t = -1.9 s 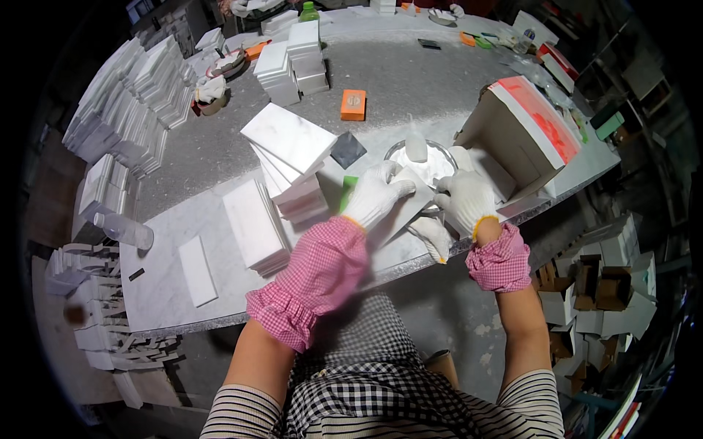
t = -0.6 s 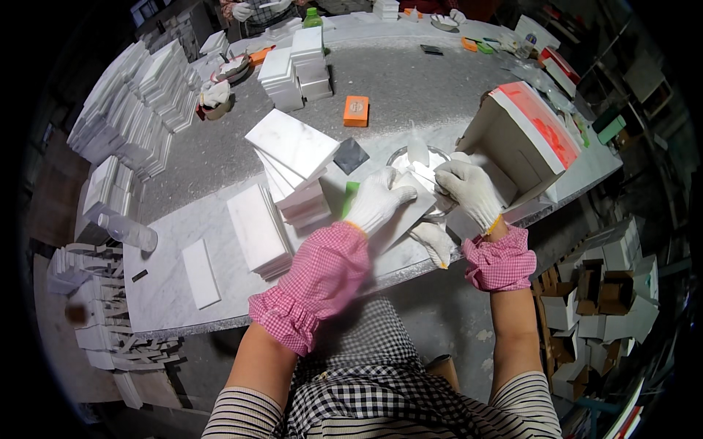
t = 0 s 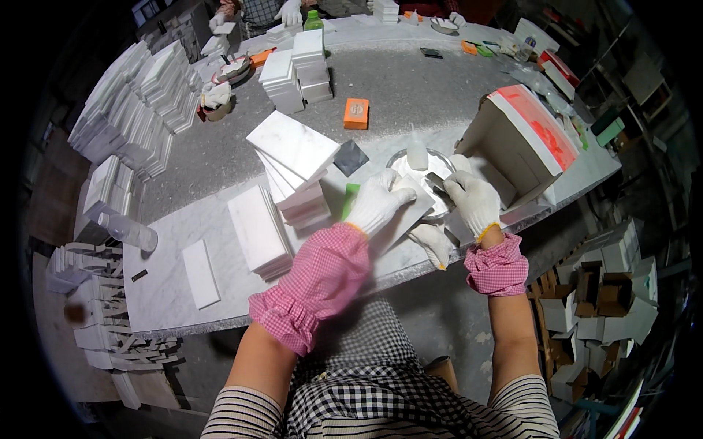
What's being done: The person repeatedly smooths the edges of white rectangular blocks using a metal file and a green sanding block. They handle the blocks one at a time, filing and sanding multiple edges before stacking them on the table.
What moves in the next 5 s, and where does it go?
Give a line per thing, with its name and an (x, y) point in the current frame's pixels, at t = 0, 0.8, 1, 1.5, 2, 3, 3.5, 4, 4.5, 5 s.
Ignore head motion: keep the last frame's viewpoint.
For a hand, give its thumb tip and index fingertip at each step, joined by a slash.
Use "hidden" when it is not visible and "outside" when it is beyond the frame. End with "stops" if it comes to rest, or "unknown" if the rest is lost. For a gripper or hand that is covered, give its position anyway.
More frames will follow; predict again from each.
white rectangular marble block: (399, 215) (389, 244) (356, 269) (308, 291) (331, 278) (322, 282) (324, 276) (323, 286) stops
flat metal file: (437, 182) (455, 185) (431, 217) (368, 274) (379, 264) (350, 315) (399, 255) (370, 267) (355, 271) (352, 268)
left hand: (412, 195)/(400, 192) (412, 221)/(396, 212) (374, 252)/(360, 241) (326, 281)/(313, 268) (350, 263)/(339, 248) (344, 293)/(345, 305) (354, 293)/(326, 258) (349, 303)/(321, 270) (353, 299)/(324, 269) (352, 294)/(325, 270)
right hand: (449, 182)/(450, 183) (463, 193)/(467, 183) (439, 231)/(448, 209) (374, 293)/(382, 267) (382, 282)/(392, 262) (359, 325)/(356, 292) (407, 273)/(405, 261) (382, 281)/(385, 281) (362, 288)/(366, 276) (354, 284)/(359, 261)

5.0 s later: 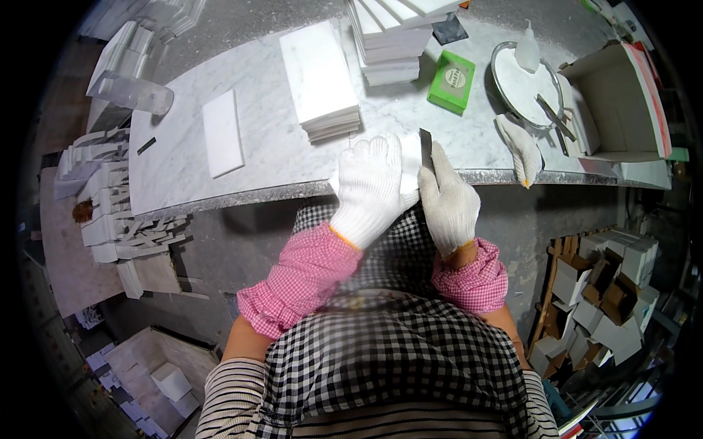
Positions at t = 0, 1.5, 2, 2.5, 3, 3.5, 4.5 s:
white rectangular marble block: (380, 168) (381, 170) (389, 171) (383, 172) (398, 165) stops
flat metal file: (426, 150) (423, 152) (457, 150) (459, 153) (457, 151) (451, 145) (446, 148)
left hand: (417, 182)/(392, 145) (415, 188)/(394, 148) (410, 197)/(391, 143) (399, 197)/(404, 149) (411, 201)/(426, 145) (417, 198)/(427, 134) (418, 197)/(427, 141)
right hand: (425, 171)/(435, 145) (431, 170)/(429, 139) (455, 167)/(469, 143) (458, 178)/(465, 156) (479, 160)/(477, 154) (477, 149)/(476, 142) (462, 156)/(464, 151)

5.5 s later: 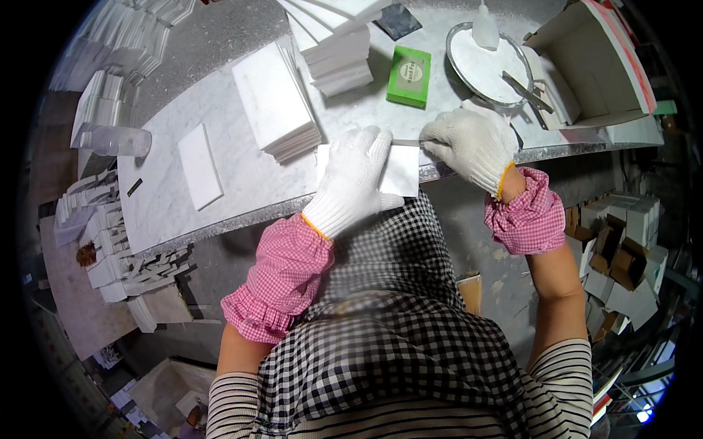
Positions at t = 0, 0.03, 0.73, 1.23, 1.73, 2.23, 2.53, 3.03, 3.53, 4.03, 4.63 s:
white rectangular marble block: (368, 170) (369, 170) (368, 170) (368, 171) (371, 175) (372, 176) (374, 176) (375, 174) (372, 174) (378, 183) (386, 240)
flat metal file: (412, 143) (411, 143) (410, 143) (411, 145) (416, 137) (417, 141) (416, 141) (416, 138) (408, 133) (441, 143) (386, 169)
left hand: (395, 198)/(388, 136) (395, 198)/(389, 136) (395, 199)/(390, 139) (394, 200)/(389, 136) (403, 203)/(390, 147) (405, 201)/(390, 154) (408, 202)/(392, 155) (408, 202)/(391, 150) (404, 202)/(391, 153) (400, 202)/(390, 147) (401, 247)/(395, 202)
right hand: (429, 146)/(429, 142) (429, 145)/(429, 141) (428, 145)/(432, 143) (426, 148)/(430, 145) (424, 157)/(425, 154) (426, 164)/(424, 158) (425, 162)/(424, 160) (426, 160)/(424, 158) (416, 151)/(423, 155) (451, 160)/(449, 159) (420, 192)/(410, 190)

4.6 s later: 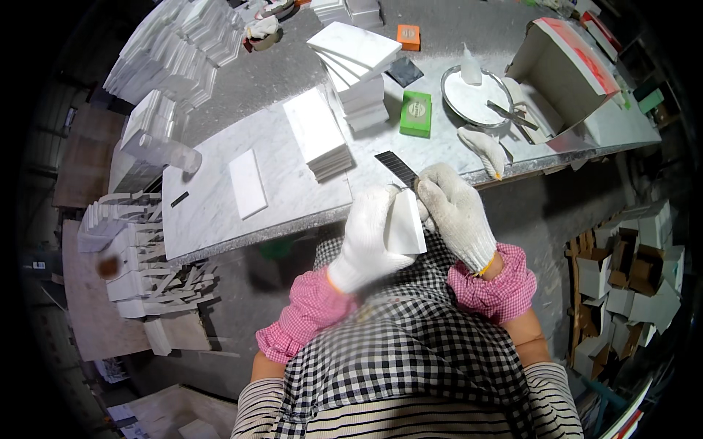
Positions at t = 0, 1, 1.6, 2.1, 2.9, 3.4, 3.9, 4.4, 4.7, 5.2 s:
white rectangular marble block: (402, 225) (368, 252) (374, 251) (336, 244) (378, 259) (370, 241) (370, 247) (370, 242) (353, 262) (359, 253)
flat metal file: (399, 170) (378, 177) (359, 178) (402, 179) (420, 165) (430, 157) stops
green sanding block: (415, 113) (415, 113) (415, 113) (415, 113) (415, 107) (364, 171) (373, 172) (354, 182) (330, 201) (351, 174)
left hand: (414, 237)/(406, 189) (338, 215)/(376, 202) (346, 218)/(380, 203) (315, 207)/(351, 214) (356, 219)/(379, 220) (342, 207)/(357, 201) (340, 209)/(355, 210) (351, 208)/(374, 202) (350, 215)/(373, 220) (351, 218)/(383, 223)
right hand: (424, 183)/(418, 187) (400, 187)/(388, 192) (384, 186)/(378, 195) (420, 186)/(420, 193) (406, 121)/(427, 96) (372, 203)/(377, 157) (377, 207)/(381, 159) (356, 214)/(359, 161) (355, 229)/(332, 190) (366, 206)/(353, 159)

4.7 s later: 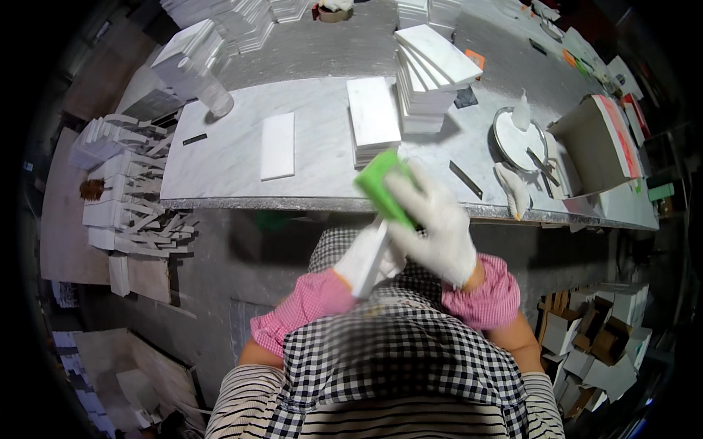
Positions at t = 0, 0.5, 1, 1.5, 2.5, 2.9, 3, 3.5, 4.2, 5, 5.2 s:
white rectangular marble block: (371, 256) (382, 249) (388, 275) (382, 254) (387, 251) (373, 256) (360, 245) (273, 151) (279, 145) (268, 121) (268, 121)
green sanding block: (387, 190) (415, 170) (417, 191) (424, 206) (424, 209) (419, 204) (433, 195) (462, 181) stops
left hand: (382, 210)/(403, 222) (385, 213)/(412, 228) (401, 265)/(427, 248) (399, 260)/(411, 212) (406, 277)/(413, 202) (398, 267)/(409, 217) (378, 241)/(393, 203) (265, 119)/(272, 124) (303, 142)/(262, 126) (320, 123)/(295, 109) (366, 165)/(350, 132)
right hand: (398, 225)/(393, 179) (415, 206)/(420, 158) (423, 212)/(426, 171) (425, 223)/(430, 190) (430, 234)/(427, 193) (429, 224)/(431, 190) (441, 211)/(446, 181) (463, 196)/(474, 171) (453, 200)/(465, 175) stops

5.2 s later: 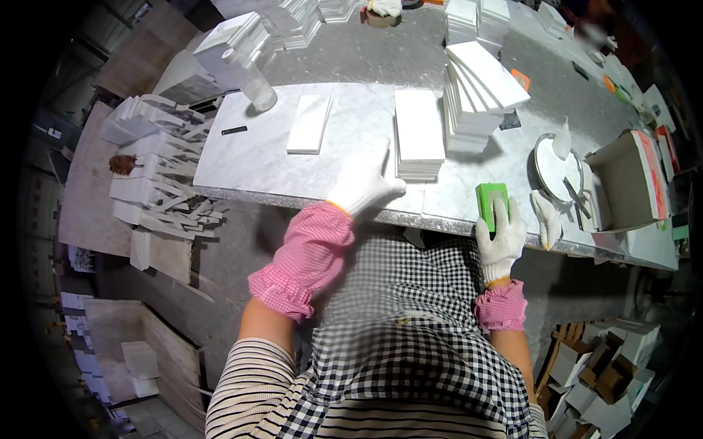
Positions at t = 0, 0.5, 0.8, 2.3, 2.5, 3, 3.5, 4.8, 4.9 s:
green sanding block: (492, 205) (493, 204) (500, 168) (507, 164) stops
white rectangular marble block: (418, 125) (418, 125) (418, 125) (412, 114) (397, 142) (413, 195) (396, 206) (390, 212) (391, 213)
left hand: (403, 178)/(389, 143) (410, 162)/(398, 146) (404, 162)/(391, 149) (422, 127)/(403, 113) (407, 160)/(406, 146) (431, 216)/(426, 181) (382, 189)/(394, 178) (372, 193)/(380, 189) (373, 194)/(382, 190)
right hand: (481, 222)/(499, 199) (486, 216)/(504, 196) (498, 185)/(514, 164) outside (417, 254)/(413, 237) (412, 237)/(430, 201) (408, 248)/(418, 218) (444, 228)/(413, 225) (441, 228)/(412, 225)

